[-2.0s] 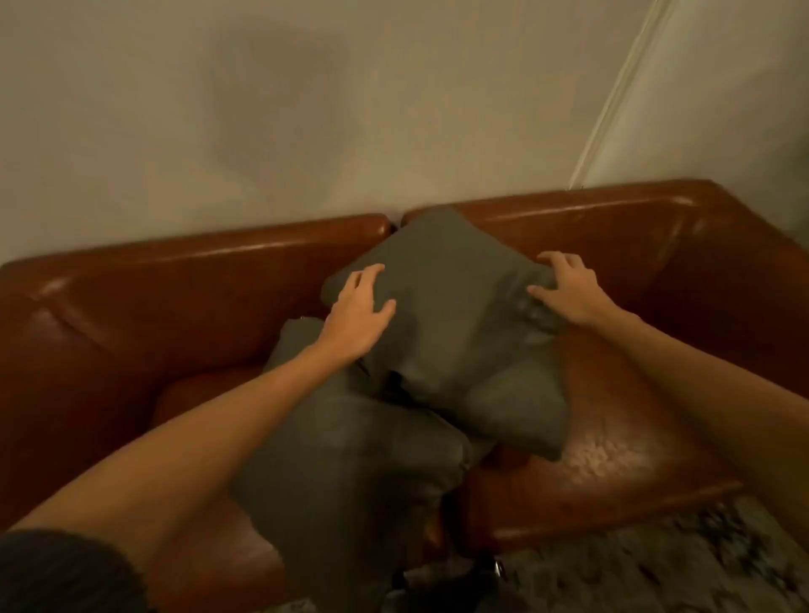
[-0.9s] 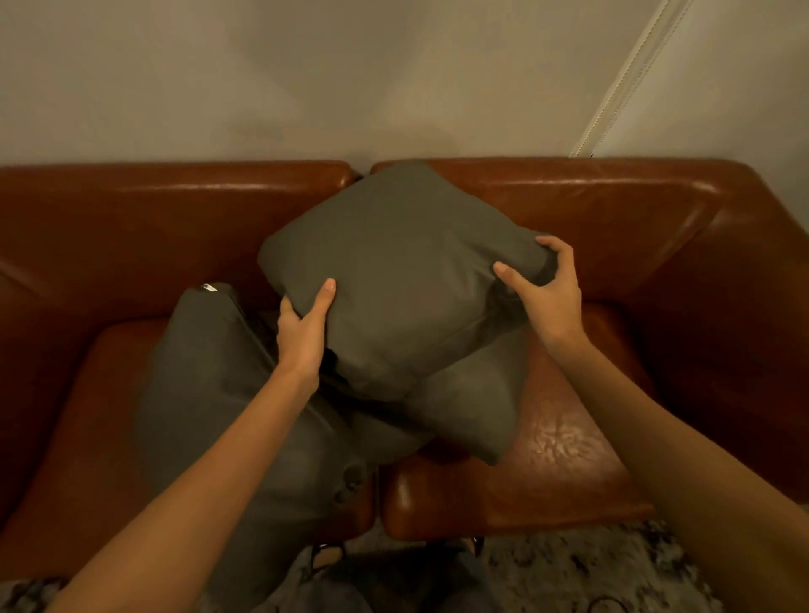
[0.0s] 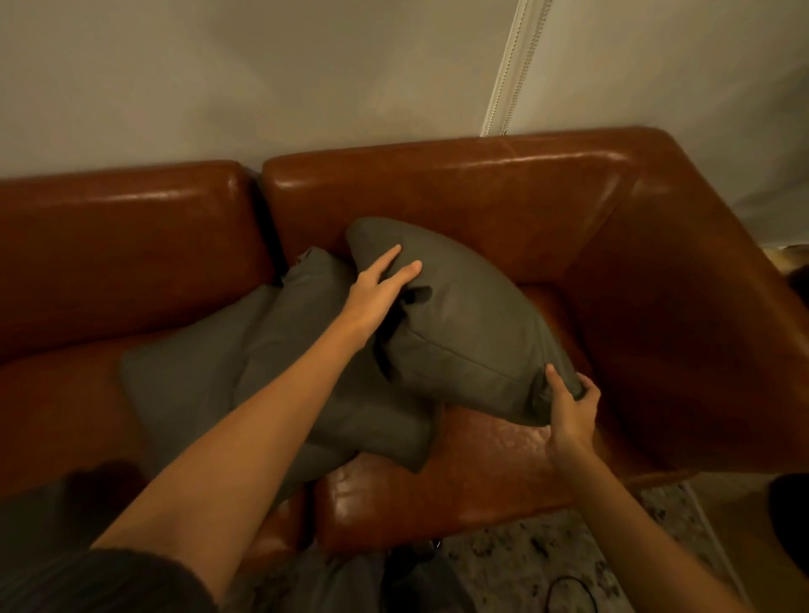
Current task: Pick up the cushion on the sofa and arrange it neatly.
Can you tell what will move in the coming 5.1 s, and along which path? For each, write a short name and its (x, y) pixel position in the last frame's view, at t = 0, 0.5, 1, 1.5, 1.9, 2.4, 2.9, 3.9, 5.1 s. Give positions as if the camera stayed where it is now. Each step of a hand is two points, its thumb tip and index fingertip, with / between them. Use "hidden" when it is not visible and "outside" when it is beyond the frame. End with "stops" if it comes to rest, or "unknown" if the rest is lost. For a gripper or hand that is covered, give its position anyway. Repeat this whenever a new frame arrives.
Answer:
grey square cushion: (465, 322) (530, 321) (556, 326) (576, 320) (623, 312) (654, 334) (681, 347) (586, 330) (586, 330)
grey square cushion: (335, 373) (335, 373) (335, 373) (335, 373) (335, 373) (335, 373) (335, 373) (335, 373) (404, 270)
left hand: (422, 259)/(402, 243) (476, 226)/(469, 215) (537, 269)/(507, 226) (525, 263)/(492, 230) (594, 216)/(548, 205) (666, 248)/(626, 230) (685, 286)/(625, 262) (323, 306)/(317, 296) (281, 229)/(299, 233)
right hand: (549, 363)/(576, 372) (637, 356)/(668, 365) (638, 373)/(652, 376) (661, 377)/(693, 397) (723, 361)/(730, 384) (763, 378)/(760, 417) outside (429, 376)/(440, 373) (513, 235)/(513, 231)

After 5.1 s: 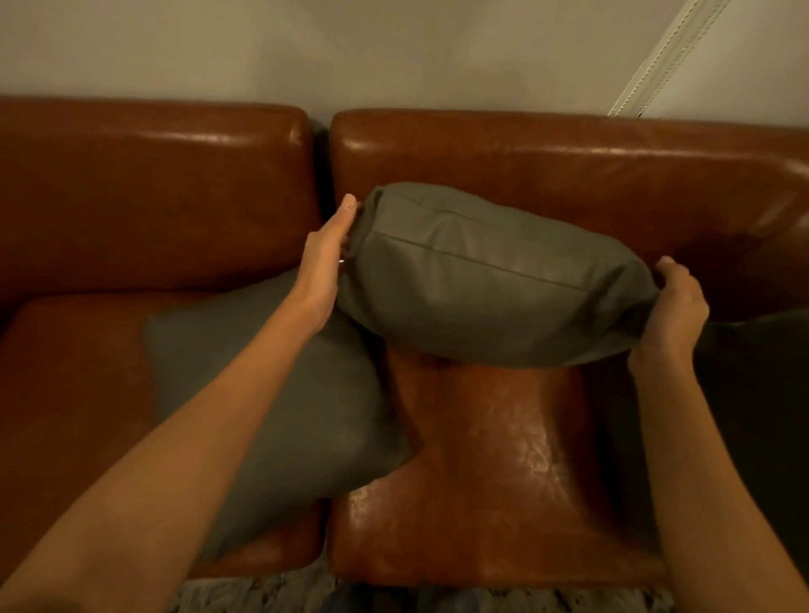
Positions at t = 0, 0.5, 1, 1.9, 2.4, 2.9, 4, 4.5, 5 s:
grey square cushion: (493, 278) (514, 240) (516, 280) (530, 289) (505, 292) stops
grey square cushion: (278, 404) (278, 404) (278, 404) (278, 404) (278, 404) (262, 400) (183, 259) (215, 233) (213, 239)
left hand: (354, 204)/(374, 213) (452, 204)/(415, 165) (434, 233)/(402, 215) (445, 232)/(401, 228) (261, 393)/(246, 372) (195, 471)/(171, 464) (31, 189)/(19, 164) (119, 169)/(40, 150) (94, 184)/(97, 190)

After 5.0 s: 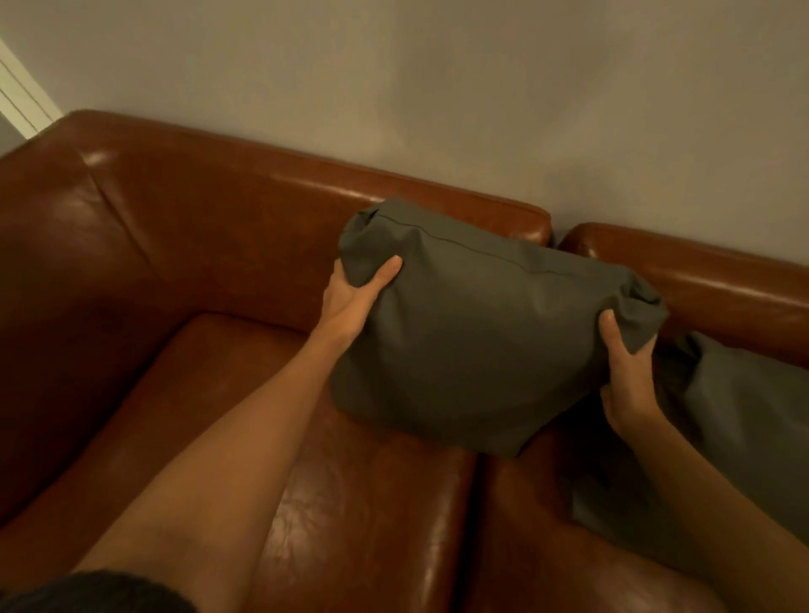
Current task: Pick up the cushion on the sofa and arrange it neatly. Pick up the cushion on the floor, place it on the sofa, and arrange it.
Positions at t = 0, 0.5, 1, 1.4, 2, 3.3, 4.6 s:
grey square cushion: (480, 331) (475, 358) (463, 346) stops
left hand: (402, 257)/(360, 251) (414, 249)/(360, 263) (362, 281)/(344, 267) (224, 430)/(232, 428) outside outside outside
right hand: (599, 313)/(638, 301) (587, 297)/(621, 304) (485, 292)/(500, 274) (302, 423)/(310, 444) outside outside/(112, 605) outside

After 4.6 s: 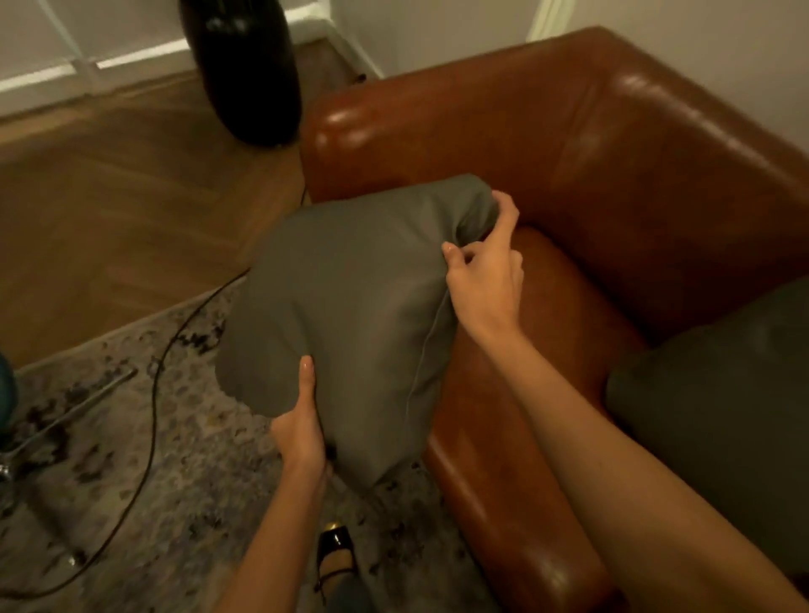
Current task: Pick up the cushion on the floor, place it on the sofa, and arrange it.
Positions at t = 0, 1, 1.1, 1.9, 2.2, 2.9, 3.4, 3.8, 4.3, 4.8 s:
grey square cushion: (360, 316) (602, 312) (606, 293) (539, 235) (526, 217) (504, 180) (501, 155) (528, 146) (517, 172) (502, 185)
left hand: (310, 359)/(300, 369) (511, 286)/(444, 278) (553, 288)/(463, 249) (463, 264)/(391, 222) (467, 230)/(408, 194) (449, 143)/(421, 155) (450, 121)/(397, 148) (519, 107)/(506, 77) (575, 124)/(538, 90) (563, 125)/(514, 89)
right hand: (450, 241)/(499, 188) (651, 247)/(641, 236) (652, 247)/(647, 221) (626, 183)/(668, 189) (612, 167)/(635, 170) (587, 109)/(598, 113) (582, 82)/(598, 99) (628, 148)/(610, 171) (580, 261)/(564, 275) (550, 267)/(525, 282)

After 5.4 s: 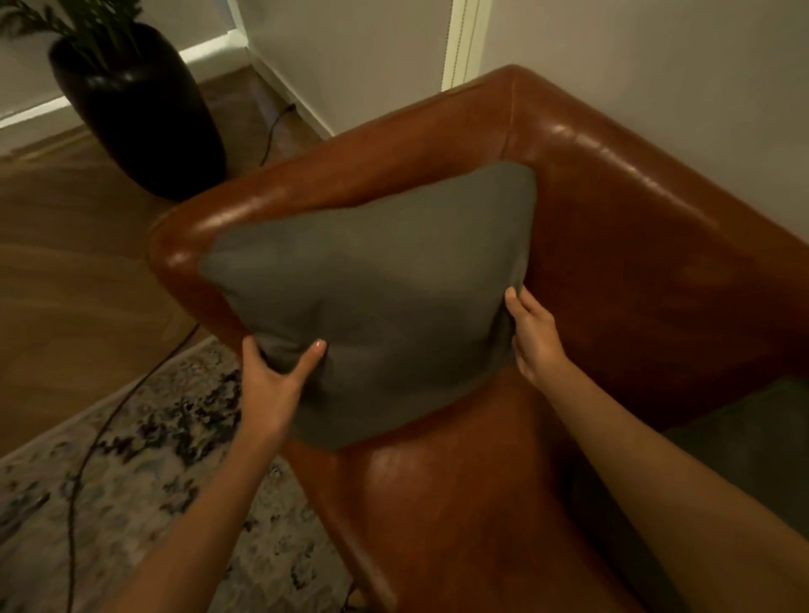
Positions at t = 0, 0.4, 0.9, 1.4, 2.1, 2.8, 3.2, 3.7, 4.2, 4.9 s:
grey square cushion: (386, 301) (367, 320) (362, 313) (334, 307) (327, 300) (331, 304) (374, 317) (381, 302) stops
left hand: (323, 346)/(284, 324) (219, 302)/(222, 299) (215, 300)/(207, 274) (202, 294)/(195, 280) (206, 294)/(215, 273) (204, 302)/(211, 292) (296, 222)/(305, 214) (491, 223)/(446, 185) (488, 231)/(449, 194) (501, 200)/(448, 200)
right hand: (506, 294)/(505, 283) (471, 256)/(496, 218) (240, 296)/(241, 256) (219, 287)/(221, 260) (222, 283)/(223, 280) (429, 233)/(435, 218) (510, 174)/(509, 174) (488, 181)/(486, 185) (481, 193)/(485, 217) (510, 146)/(500, 164)

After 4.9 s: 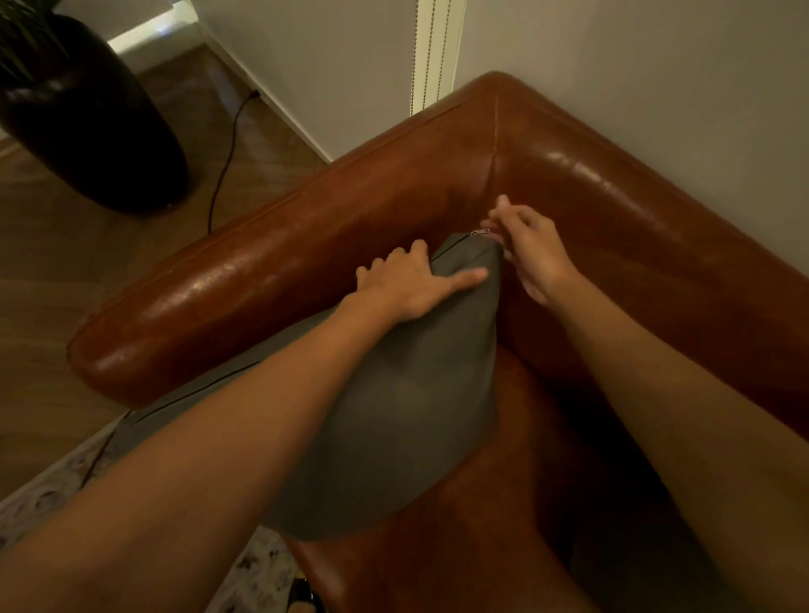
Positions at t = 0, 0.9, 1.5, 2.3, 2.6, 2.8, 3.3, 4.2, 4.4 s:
grey square cushion: (354, 398) (350, 406) (280, 442) (275, 455) (257, 468) (248, 468) (298, 424) (334, 390) (338, 381)
left hand: (483, 276)/(423, 259) (459, 256)/(443, 235) (164, 340)/(164, 302) (35, 512)/(13, 491) (2, 497)/(1, 494) outside (73, 433)/(63, 444) (328, 333)/(280, 275) (332, 311)/(287, 276)
right hand: (493, 199)/(481, 218) (479, 220)/(445, 235) (193, 267)/(206, 300) (450, 284)/(485, 281) (430, 312)/(436, 297) (468, 245)/(470, 246) (457, 205)/(454, 221) (445, 221)/(461, 214) (443, 199)/(451, 192)

